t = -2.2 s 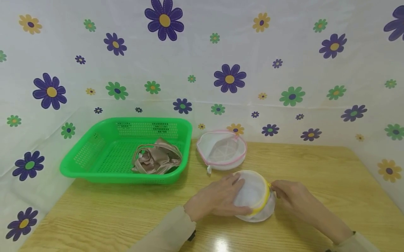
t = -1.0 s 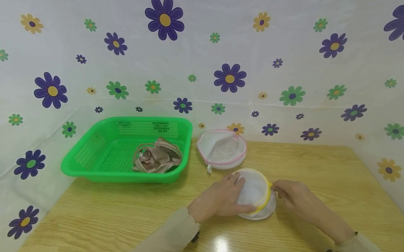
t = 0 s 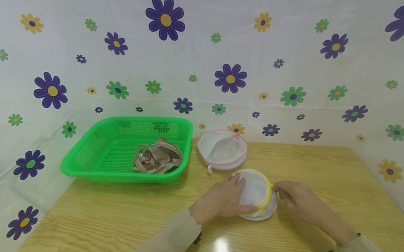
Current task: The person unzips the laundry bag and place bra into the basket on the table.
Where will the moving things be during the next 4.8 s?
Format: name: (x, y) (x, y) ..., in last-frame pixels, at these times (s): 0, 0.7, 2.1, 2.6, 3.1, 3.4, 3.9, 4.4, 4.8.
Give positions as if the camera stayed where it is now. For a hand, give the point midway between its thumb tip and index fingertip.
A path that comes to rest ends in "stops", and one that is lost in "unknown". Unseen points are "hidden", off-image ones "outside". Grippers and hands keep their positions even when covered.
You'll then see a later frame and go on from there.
right hand: (264, 186) (265, 186) (266, 190) (267, 191) (268, 193) (268, 189) (259, 190) stops

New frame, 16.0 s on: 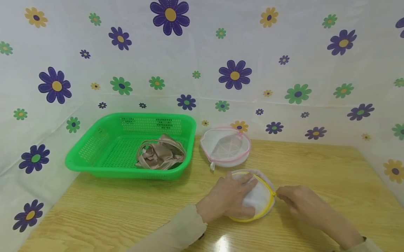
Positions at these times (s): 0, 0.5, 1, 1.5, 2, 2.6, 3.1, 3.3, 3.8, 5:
left hand: (246, 189) (245, 189) (246, 188) (252, 189) (254, 196) (253, 196) unknown
right hand: (269, 194) (270, 196) (272, 196) (270, 186) (269, 187) (271, 190) (272, 191) (274, 192) (276, 194) (278, 197)

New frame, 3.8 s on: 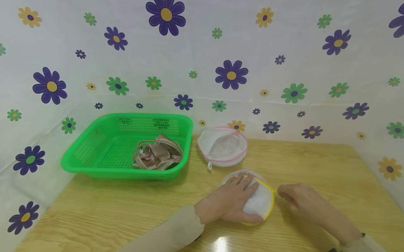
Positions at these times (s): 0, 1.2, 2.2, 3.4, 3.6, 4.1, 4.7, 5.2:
right hand: (272, 193) (275, 196) (266, 187) (268, 189) stops

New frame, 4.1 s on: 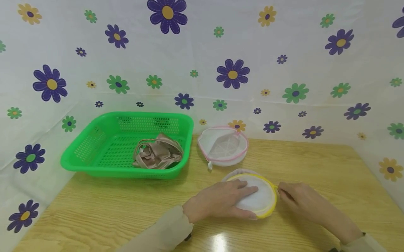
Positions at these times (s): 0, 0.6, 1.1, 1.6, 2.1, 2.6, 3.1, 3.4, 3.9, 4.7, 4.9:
right hand: (269, 190) (270, 191) (271, 192) (272, 193) (274, 195) stops

